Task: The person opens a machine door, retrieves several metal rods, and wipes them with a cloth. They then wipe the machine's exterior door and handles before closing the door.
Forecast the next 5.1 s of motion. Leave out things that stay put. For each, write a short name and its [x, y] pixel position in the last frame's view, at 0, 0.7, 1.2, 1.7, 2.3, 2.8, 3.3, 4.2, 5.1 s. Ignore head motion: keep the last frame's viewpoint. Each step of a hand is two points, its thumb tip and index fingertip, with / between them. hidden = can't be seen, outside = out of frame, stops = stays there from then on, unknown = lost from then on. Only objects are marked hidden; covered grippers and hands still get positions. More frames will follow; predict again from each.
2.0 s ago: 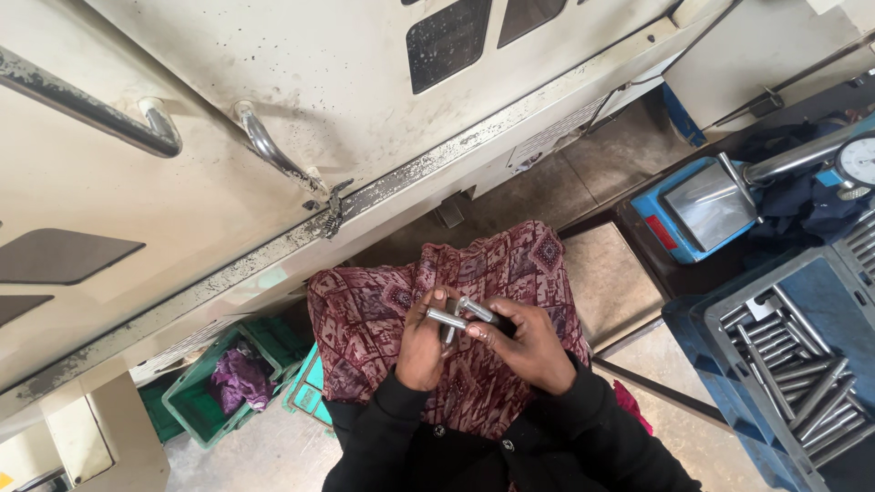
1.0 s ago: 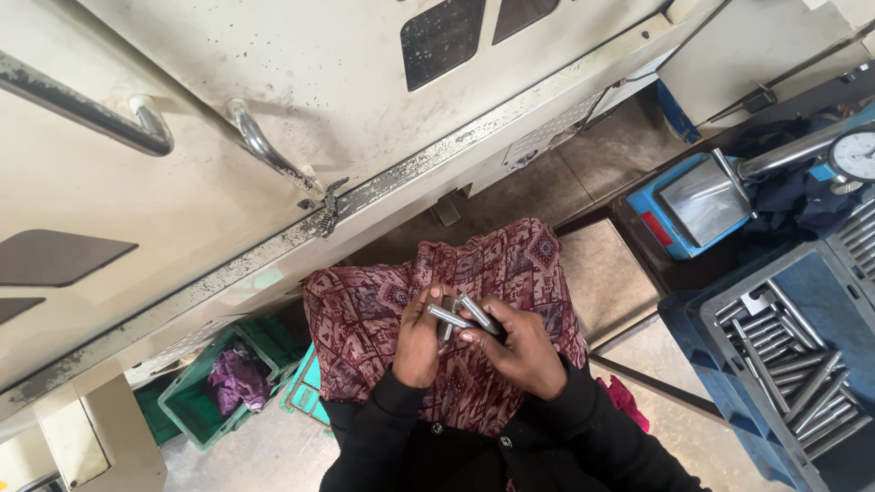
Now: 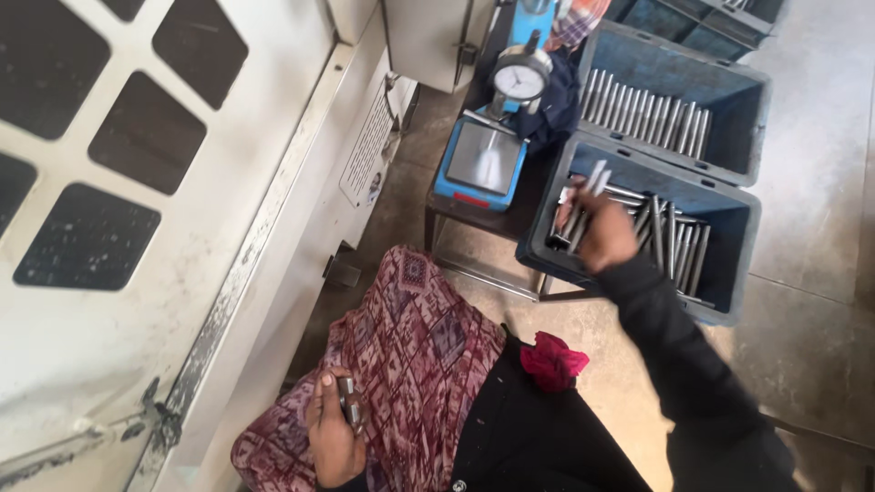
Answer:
first pair of steel rods: [585, 202] [669, 84] [624, 111] hidden hidden hidden hidden hidden hidden
flat metal snap gauge: [350, 402] [358, 388] [362, 394] [350, 399] [346, 408] [353, 404] [341, 409] [397, 370] [435, 375]
second pair of steel rods: hidden hidden hidden [595, 241] [587, 241] [587, 238] [616, 236] [382, 391] [406, 391]
left hand: [325, 375]/[347, 377] [336, 354]/[358, 361] [340, 361]/[361, 366] [330, 368]/[351, 371] [325, 376]/[346, 378] [332, 376]/[354, 380] [321, 383]/[341, 383] [369, 373]/[388, 379] [405, 378]/[416, 370]
right hand: [575, 188]/[564, 178] [646, 94]/[649, 82] [610, 99]/[613, 90] [582, 232]/[591, 222] [564, 246]/[576, 235] [567, 244]/[578, 232] [592, 236]/[608, 230] [413, 370]/[411, 386] [430, 367]/[422, 351]

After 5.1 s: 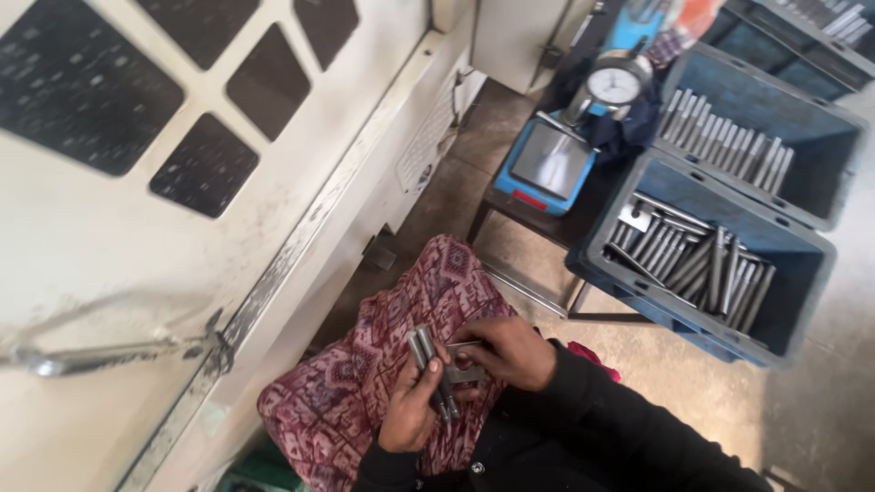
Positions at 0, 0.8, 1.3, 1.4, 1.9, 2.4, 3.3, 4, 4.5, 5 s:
flat metal snap gauge: [466, 362] [625, 238] stops
second pair of steel rods: [433, 373] [408, 378] [375, 394] [376, 385] [389, 386] [404, 388] [358, 417] [354, 390] [375, 398] [347, 393]
navy blue cloth: [623, 128] [623, 128] [723, 109] [743, 149] [438, 345] [433, 306] [434, 320] [441, 330] stops
left hand: [435, 360]/[446, 355] [407, 358]/[421, 367] [370, 373]/[391, 383] [374, 368]/[392, 376] [415, 375]/[429, 356] [403, 373]/[417, 353] [339, 401]/[360, 374] [319, 371]/[323, 330] [330, 374]/[342, 334] [302, 365]/[311, 334]
right hand: [462, 354]/[456, 338] [629, 171]/[656, 151] [799, 95]/[844, 66] [772, 172]/[811, 138] [407, 406]/[408, 343] [445, 297]/[426, 293] [426, 344]/[412, 333] [442, 396]/[418, 386] [423, 400]/[400, 390] [418, 399]/[389, 378]

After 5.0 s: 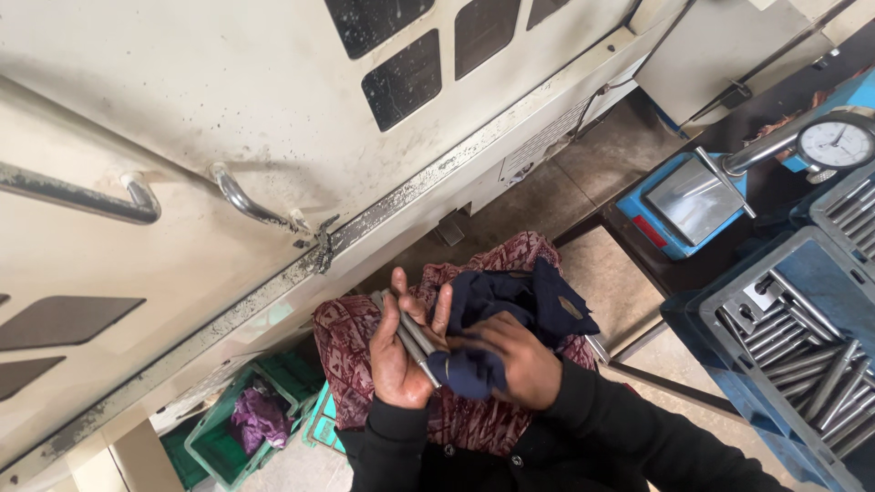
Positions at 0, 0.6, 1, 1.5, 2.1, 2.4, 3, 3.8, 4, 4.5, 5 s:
second pair of steel rods: [413, 342] [430, 350] [409, 337] [427, 344] [425, 324] [464, 369] [414, 327] [490, 390] [513, 410] [517, 422] [433, 377]
navy blue cloth: [509, 321] [504, 325] [504, 323] [499, 319] [495, 324] [492, 304] [501, 308] [477, 305] [480, 308] [476, 314] [612, 245]
left hand: [383, 299]/[401, 275] [403, 301]/[425, 270] [381, 299]/[403, 267] [398, 299]/[420, 265] [433, 321]/[458, 282] [450, 329]/[467, 299] [400, 294]/[422, 275] [502, 386]/[518, 375] [506, 406]/[536, 394] [500, 413]/[543, 400] [452, 377]/[459, 359]
right hand: [472, 376]/[455, 346] [480, 388]/[464, 365] [477, 377]/[463, 328] [463, 375]/[453, 361] [445, 345]/[444, 323] [443, 318]/[452, 301] [487, 335]/[480, 289] [447, 367]/[426, 311] [457, 356]/[440, 325] [452, 365]/[430, 322] [703, 211]/[728, 199]

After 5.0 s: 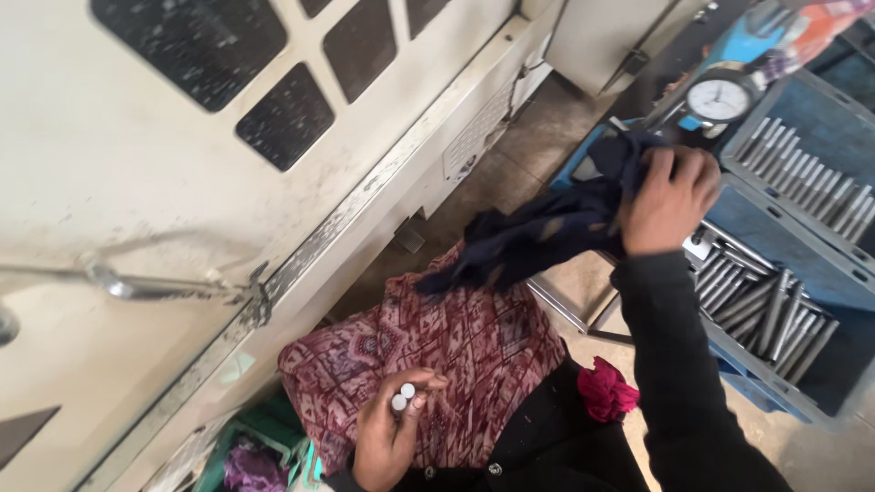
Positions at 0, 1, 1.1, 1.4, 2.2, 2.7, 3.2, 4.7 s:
second pair of steel rods: [403, 399] [399, 358] [398, 354] [397, 343] hidden hidden [419, 329] [340, 403]
navy blue cloth: [554, 225] [453, 338] [429, 369] [425, 395] [417, 299] [438, 351] [452, 323] [423, 387]
left hand: [423, 394]/[426, 374] [398, 354]/[405, 335] [404, 352]/[412, 334] [408, 359]/[418, 340] [356, 406]/[393, 327] [347, 328]/[383, 321] [384, 341]/[390, 305] [332, 385]/[339, 328]
right hand: [628, 176]/[648, 160] [461, 352]/[443, 322] [451, 378]/[433, 329] [452, 357]/[433, 315] [431, 337]/[415, 305] [431, 375]/[412, 358] [444, 311]/[424, 299] [415, 417]/[390, 402]

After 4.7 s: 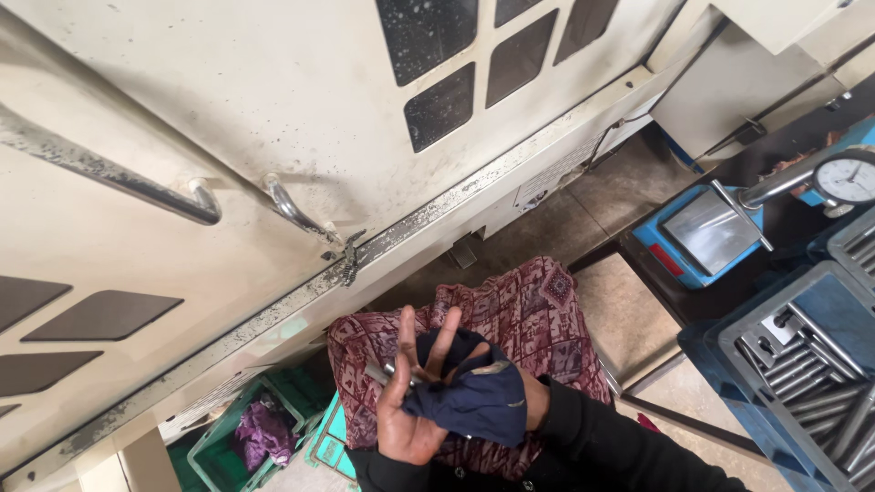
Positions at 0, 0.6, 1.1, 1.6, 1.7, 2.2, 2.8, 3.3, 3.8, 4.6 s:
second pair of steel rods: [396, 379] [395, 391] [410, 438] [384, 409] [381, 411] [400, 435] [381, 400] [403, 426] [399, 393] [401, 383]
navy blue cloth: [469, 390] [472, 404] [450, 418] [455, 421] [447, 416] [457, 419] [446, 407] [463, 405] stops
left hand: [395, 359]/[409, 310] [378, 355]/[399, 311] [413, 411]/[456, 387] [364, 368]/[381, 323] [356, 366]/[371, 323] [384, 395]/[421, 358] [361, 358]/[379, 319] [396, 393]/[436, 367] [382, 350]/[400, 316] [393, 348]/[412, 313]
right hand: [456, 416]/[434, 395] [458, 438]/[439, 416] [466, 461]/[439, 450] [443, 433]/[420, 408] [442, 427]/[419, 400] [461, 453]/[430, 435] [452, 429]/[427, 402] [467, 451]/[435, 430] [470, 433]/[445, 397] [454, 422]/[429, 374]

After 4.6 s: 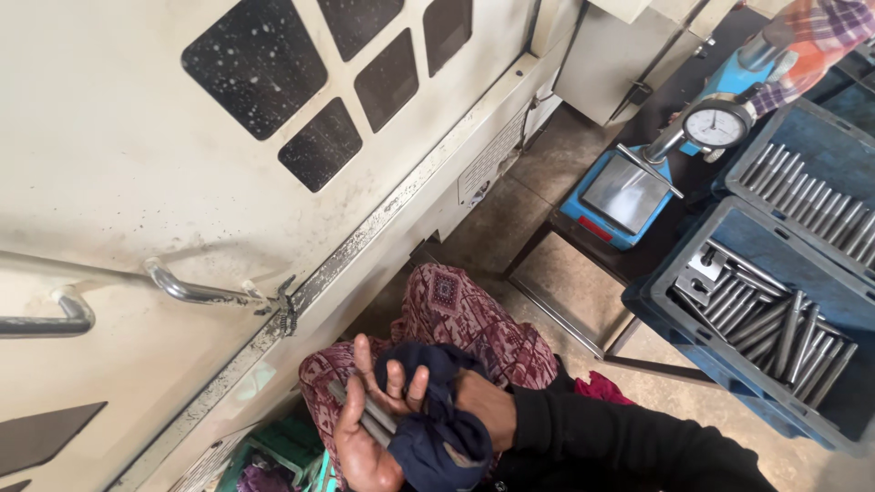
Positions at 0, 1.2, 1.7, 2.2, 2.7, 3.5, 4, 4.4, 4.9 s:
second pair of steel rods: [366, 414] [370, 409] [399, 434] [374, 415] [396, 443] [378, 411] [373, 431] [355, 428] [419, 452]
navy blue cloth: [435, 414] [434, 405] [459, 431] [441, 406] [448, 422] [449, 398] [440, 425] [439, 400] [434, 334]
left hand: [350, 383]/[363, 342] [344, 371]/[353, 331] [396, 411]/[435, 371] [353, 378]/[363, 334] [411, 433]/[452, 404] [352, 368]/[370, 327] [357, 391]/[381, 349] [297, 390]/[302, 345] [439, 426]/[458, 407]
right hand: [426, 439]/[392, 398] [423, 423]/[389, 389] [458, 459]/[418, 451] [438, 428]/[400, 395] [466, 473]/[423, 466] [440, 418]/[403, 394] [436, 441]/[399, 427] [422, 422]/[387, 390] [425, 333]/[403, 303]

